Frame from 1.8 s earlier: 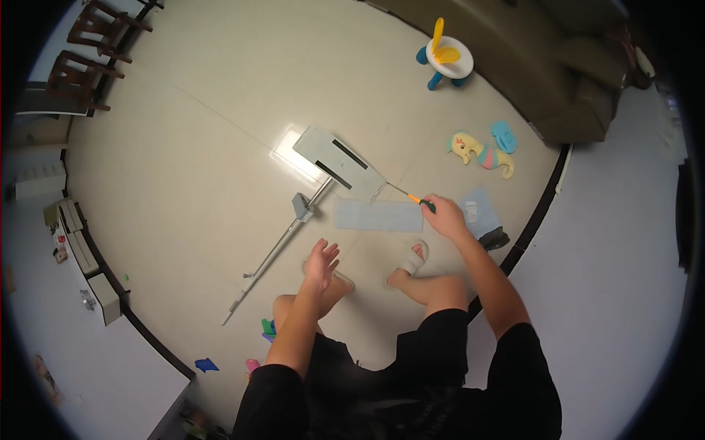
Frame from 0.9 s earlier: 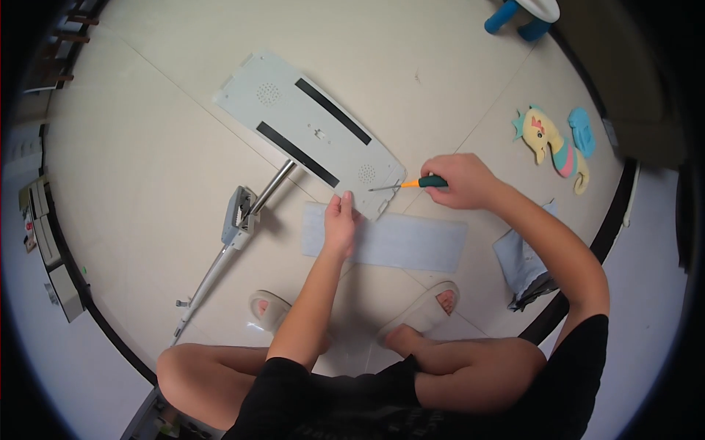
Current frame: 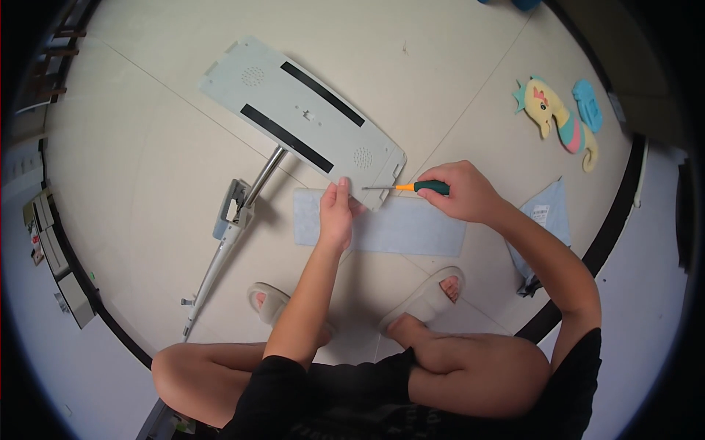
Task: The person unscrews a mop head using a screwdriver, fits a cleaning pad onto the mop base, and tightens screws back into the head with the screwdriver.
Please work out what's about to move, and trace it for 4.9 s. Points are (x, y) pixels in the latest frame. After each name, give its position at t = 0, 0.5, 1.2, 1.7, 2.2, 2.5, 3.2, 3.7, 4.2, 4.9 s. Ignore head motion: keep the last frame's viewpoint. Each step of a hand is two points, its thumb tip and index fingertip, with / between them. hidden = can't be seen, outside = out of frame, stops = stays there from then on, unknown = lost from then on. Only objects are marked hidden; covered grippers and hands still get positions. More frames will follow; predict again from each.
green and orange screwdriver: (405, 187) (403, 190) (396, 190) (396, 192) (392, 196) (394, 195) (391, 197) (390, 197) (395, 196) (448, 167)
left hand: (343, 178)/(356, 180) (345, 183)/(357, 183) (348, 187)/(360, 188) (349, 188)/(360, 189) (347, 186)/(358, 187) (347, 187)/(359, 188) (344, 188)/(357, 187) (344, 188)/(356, 187) (344, 187)/(357, 189) (331, 190)/(309, 185)
right hand: (424, 195)/(424, 187) (419, 190)/(425, 192) (409, 191)/(417, 185) (400, 189)/(415, 188) (403, 218)/(410, 193) (426, 208)/(438, 190) (401, 213)/(409, 194) (438, 209)/(435, 201) (416, 205)/(419, 188) (470, 161)/(470, 163)

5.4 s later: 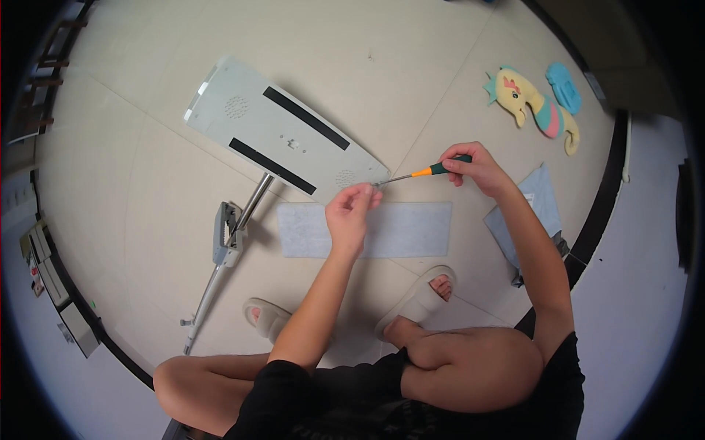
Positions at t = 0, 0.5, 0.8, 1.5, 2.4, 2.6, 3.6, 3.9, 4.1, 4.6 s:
green and orange screwdriver: (424, 172) (465, 139) (452, 145) (422, 164) (407, 171) (404, 171) (391, 175) stops
left hand: (368, 188)/(370, 185) (412, 182)/(410, 181) (413, 182)/(412, 176) (332, 187)/(330, 179) stops
right hand: (445, 163)/(445, 166) (485, 139)/(478, 142) (469, 143)/(463, 149) (443, 169)/(444, 160) (428, 176)/(431, 170) (424, 175)/(431, 173) (395, 180)/(427, 175) (398, 192)/(405, 174) (424, 187)/(430, 176) (422, 181)/(429, 172)

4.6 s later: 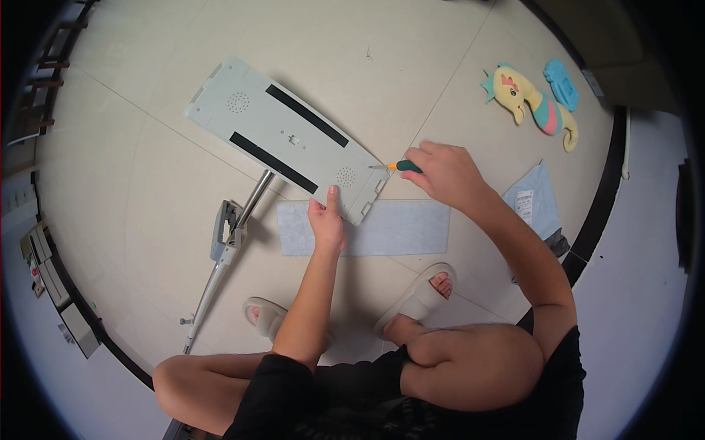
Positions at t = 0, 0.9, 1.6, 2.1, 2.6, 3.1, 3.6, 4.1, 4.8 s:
green and orange screwdriver: (394, 167) (406, 165) (429, 138) stops
left hand: (333, 186)/(332, 180) (333, 187)/(331, 181) (334, 194)/(333, 192) (335, 196)/(336, 193) (335, 196)/(338, 194) (335, 195)/(338, 192) (336, 194)/(338, 193) (338, 193)/(342, 189) (337, 193)/(342, 186)
right hand: (422, 177)/(428, 168) (425, 172)/(430, 160) (439, 147)/(446, 145) (381, 174)/(383, 160) (377, 167)/(380, 164) (424, 158)/(425, 158) (437, 166)/(434, 164) (406, 180)/(412, 179) (369, 195)/(379, 192)

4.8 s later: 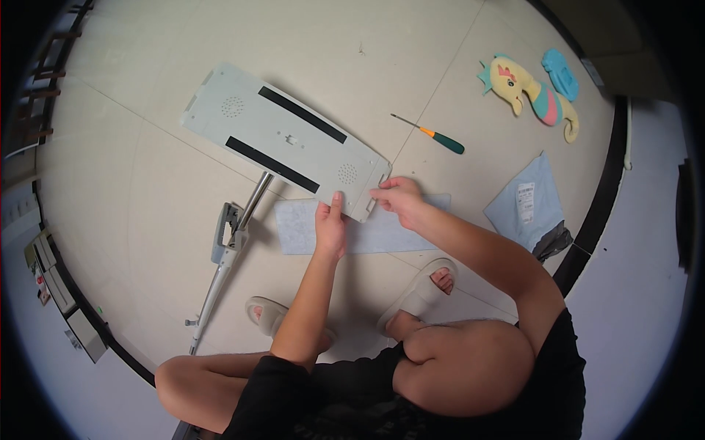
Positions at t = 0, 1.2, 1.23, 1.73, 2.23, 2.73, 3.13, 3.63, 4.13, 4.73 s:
grey flat mop with metal handle: (290, 141) (281, 131) (283, 129) (285, 132) (284, 137) (281, 139) (282, 139) (277, 134) stops
left hand: (337, 191)/(342, 184) (323, 193)/(333, 175) (320, 192)/(336, 174) (314, 191)/(344, 172) (325, 196)/(354, 187) (327, 201)/(344, 191) (339, 205)/(328, 175) (283, 205)/(322, 169) (275, 210)/(319, 160) (270, 212)/(313, 162)
right hand: (369, 192)/(379, 188) (359, 222)/(357, 162) (360, 223)/(357, 163) (366, 225)/(346, 182) (362, 230)/(343, 197) (362, 225)/(349, 201) (368, 224)/(353, 203) (361, 216)/(343, 192) (355, 204)/(335, 189) (356, 217)/(338, 198)

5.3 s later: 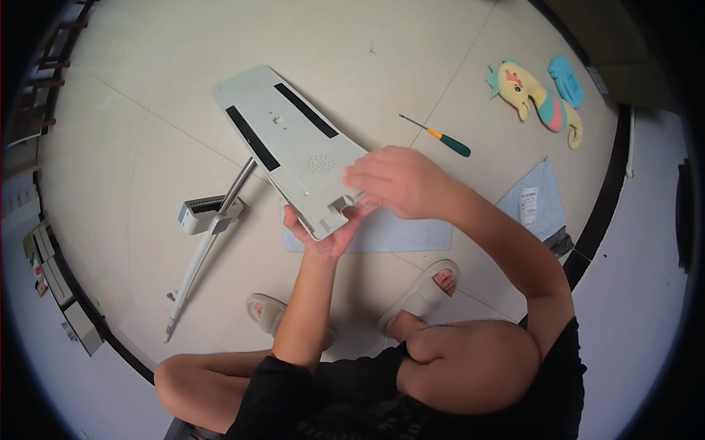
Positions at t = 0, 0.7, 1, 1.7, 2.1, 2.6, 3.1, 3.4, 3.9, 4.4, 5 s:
grey flat mop with metal handle: (283, 126) (311, 149) (363, 175) (393, 203) (400, 215) (403, 223) (408, 233) (406, 230) (399, 232) (397, 231) (396, 220)
left hand: (280, 207)/(328, 162) (341, 213)/(355, 195) (395, 242)/(398, 239) (320, 146)/(300, 135) (356, 164)/(341, 145) (343, 169)/(349, 161) (372, 189)/(362, 180) (308, 190)/(336, 170) (314, 158)/(325, 193) (319, 154)/(335, 187) (329, 165)/(330, 156)
right hand: (367, 199)/(353, 181) (369, 159)/(369, 132) (377, 140)/(378, 139) (401, 179)/(405, 169) (363, 152)/(345, 117) (360, 127)/(367, 130) (367, 152)/(377, 153) (372, 167)/(355, 145) (375, 204)/(348, 157) (365, 198)/(348, 159) (466, 157)/(470, 131)

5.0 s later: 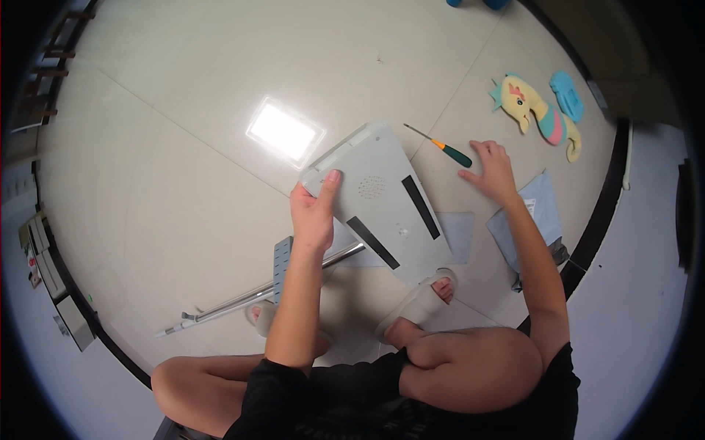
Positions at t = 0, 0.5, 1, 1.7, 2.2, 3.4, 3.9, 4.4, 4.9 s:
green and orange screwdriver: (438, 144) (443, 127) (380, 196) (352, 203) (333, 218) (331, 225) (336, 219) (337, 215) (330, 221)
left hand: (335, 172)/(336, 162) (294, 168)/(323, 155) (298, 168)/(325, 156) stops
right hand: (467, 167)/(471, 142) (466, 146)/(468, 135) (430, 206)/(424, 184) (408, 212)/(402, 193) (385, 237)/(388, 207) (404, 221)/(387, 212) (410, 212)/(405, 192) (408, 211)/(405, 192) (398, 231)/(400, 217)

